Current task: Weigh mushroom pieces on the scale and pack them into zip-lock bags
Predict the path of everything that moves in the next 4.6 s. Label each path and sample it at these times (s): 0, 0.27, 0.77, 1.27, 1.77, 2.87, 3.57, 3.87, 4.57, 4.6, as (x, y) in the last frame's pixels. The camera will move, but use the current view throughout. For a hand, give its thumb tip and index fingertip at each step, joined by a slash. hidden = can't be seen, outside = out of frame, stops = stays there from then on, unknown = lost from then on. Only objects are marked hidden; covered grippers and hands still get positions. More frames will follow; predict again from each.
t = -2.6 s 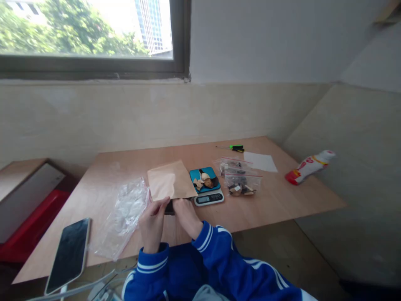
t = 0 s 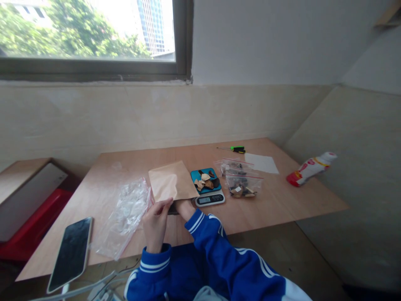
thin brown mushroom strip: hidden hidden hidden hidden (173, 215) (194, 173) stops
right hand: (158, 208)/(150, 209) (170, 201)/(165, 199) unknown

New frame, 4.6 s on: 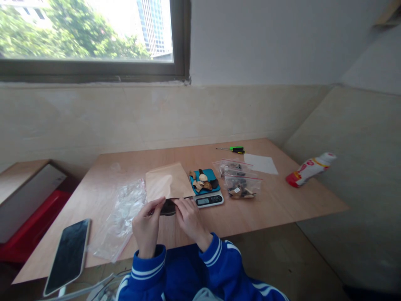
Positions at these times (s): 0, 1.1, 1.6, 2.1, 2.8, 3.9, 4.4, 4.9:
clear zip-lock bag: (112, 238) (121, 228) (154, 205) (195, 192) (204, 190) (204, 191) (199, 194) (194, 192)
bunch of brown mushroom pieces: (209, 185) (209, 185) (209, 185) (209, 185) (209, 185) (208, 173) (198, 184) (187, 193)
left hand: (163, 203)/(163, 199) (132, 228)/(128, 228) (160, 207)/(160, 205) (181, 201)/(179, 198) (187, 184)/(188, 185) (186, 183)/(187, 186) (182, 185)/(185, 188) (176, 189)/(178, 190)
right hand: (177, 208)/(170, 202) (191, 208)/(180, 207) (177, 211)/(173, 203) (206, 193)/(203, 193) (209, 184)/(210, 176) (214, 174)/(211, 173) (191, 188)/(189, 177) (197, 182)/(199, 170)

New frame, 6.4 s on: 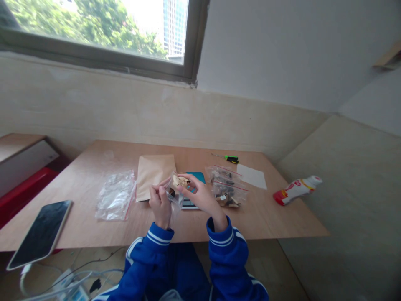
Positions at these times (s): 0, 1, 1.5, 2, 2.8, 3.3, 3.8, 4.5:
clear zip-lock bag: (174, 192) (170, 192) (169, 192) (171, 191) (183, 190) (185, 197) stops
bunch of brown mushroom pieces: (170, 193) (167, 197) (166, 197) (169, 197) (182, 200) (178, 204) (182, 205) (182, 204)
bunch of pale mushroom slices: (180, 181) (171, 196) (171, 196) (173, 195) (186, 197) (186, 201) (191, 198) (191, 198)
left hand: (161, 186)/(165, 187) (153, 191)/(157, 194) (151, 191)/(155, 194) (155, 189)/(157, 194) (168, 190)/(173, 186) (167, 186)/(167, 186) stops
right hand: (178, 188)/(177, 177) (188, 174)/(186, 168) (186, 176)/(188, 173) (185, 182)/(183, 172) (196, 190)/(188, 186) (208, 190)/(202, 192) (215, 189)/(209, 189) (207, 191)/(204, 191)

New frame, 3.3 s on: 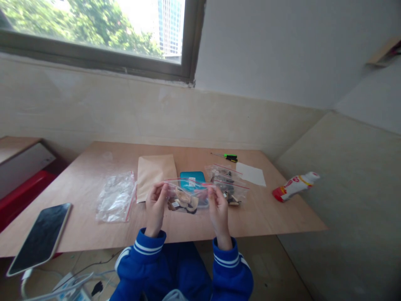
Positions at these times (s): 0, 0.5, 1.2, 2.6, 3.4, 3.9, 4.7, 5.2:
left hand: (168, 186)/(168, 186) (167, 186)/(167, 188) (168, 185)/(169, 187) (176, 189)/(176, 190) (180, 193)/(179, 194) (181, 195)/(180, 197) (183, 197)/(184, 197) (184, 195)/(184, 196)
right hand: (209, 189)/(203, 191) (216, 187)/(210, 188) (208, 190)/(205, 190) (205, 192)/(204, 193) (200, 194)/(199, 196) (199, 198)/(197, 201) (199, 195)/(197, 200) (197, 196)/(196, 196)

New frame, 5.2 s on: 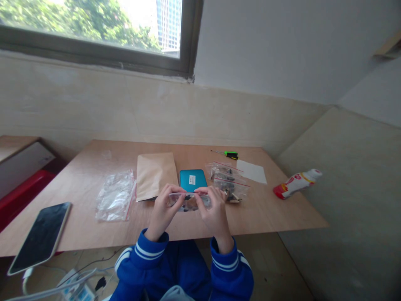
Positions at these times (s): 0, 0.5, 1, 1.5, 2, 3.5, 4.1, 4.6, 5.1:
clear zip-lock bag: (189, 201) (189, 202) (188, 202) (187, 202) (188, 203) (187, 204) (186, 206) (180, 206) (178, 205)
bunch of pale mushroom slices: (191, 204) (193, 205) (189, 204) hidden hidden (191, 206) (191, 206) (184, 205) (178, 206)
left hand: (184, 194)/(184, 195) (186, 195)/(186, 194) (186, 195)/(186, 195) (187, 196)/(187, 197) (184, 195)/(184, 194) (185, 197)/(185, 196) (182, 198)/(183, 197) (168, 191)/(171, 197) (151, 189)/(159, 200)

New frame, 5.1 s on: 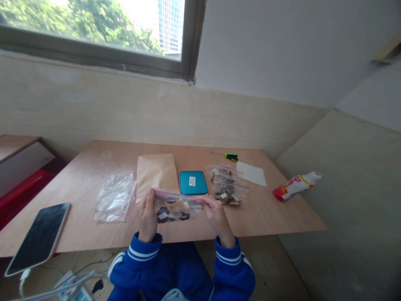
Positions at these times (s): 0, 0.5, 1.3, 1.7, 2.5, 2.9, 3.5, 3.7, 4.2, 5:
clear zip-lock bag: (177, 207) (183, 208) (200, 205) (230, 202) (232, 197) stops
bunch of brown mushroom pieces: (170, 215) (177, 216) (199, 215) (230, 208) (231, 206) stops
bunch of pale mushroom slices: (178, 207) (183, 210) (204, 205) (233, 204) (234, 202) stops
round pale mushroom piece: hidden hidden hidden hidden hidden hidden hidden hidden (188, 192) (194, 175)
left hand: (150, 190)/(158, 201) (157, 191)/(162, 203) (175, 190)/(186, 191) (152, 198)/(158, 186) (147, 186)/(147, 183) (145, 181)/(143, 178) (156, 191)/(156, 189) (156, 190)/(155, 186) (149, 179)/(148, 176) (150, 181)/(150, 179)
right hand: (197, 199)/(191, 199) (206, 199)/(195, 198) (218, 198)/(213, 200) (245, 198)/(241, 199) (232, 188)/(233, 182) (158, 198)/(150, 196) unknown

